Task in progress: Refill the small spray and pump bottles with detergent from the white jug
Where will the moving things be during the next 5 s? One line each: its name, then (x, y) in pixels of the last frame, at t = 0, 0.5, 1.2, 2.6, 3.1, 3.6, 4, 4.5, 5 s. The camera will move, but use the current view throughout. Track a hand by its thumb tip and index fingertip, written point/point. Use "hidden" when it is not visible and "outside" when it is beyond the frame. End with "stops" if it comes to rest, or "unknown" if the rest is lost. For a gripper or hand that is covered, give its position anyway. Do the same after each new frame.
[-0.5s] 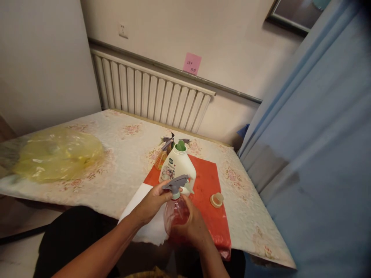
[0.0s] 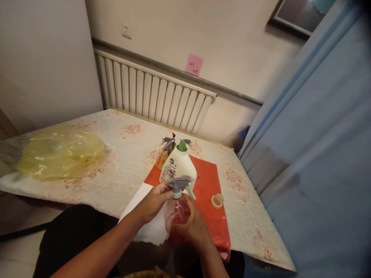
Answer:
pink spray bottle with grey trigger head: (177, 211) (180, 210) (184, 210) (191, 159) (187, 158) (183, 156) hidden hidden hidden
left hand: (178, 193)/(181, 184) (181, 193)/(182, 183) (187, 194)/(189, 184) unknown
right hand: (175, 226)/(179, 192) (177, 225)/(182, 191) (180, 225)/(187, 191) (185, 165)/(192, 154) unknown

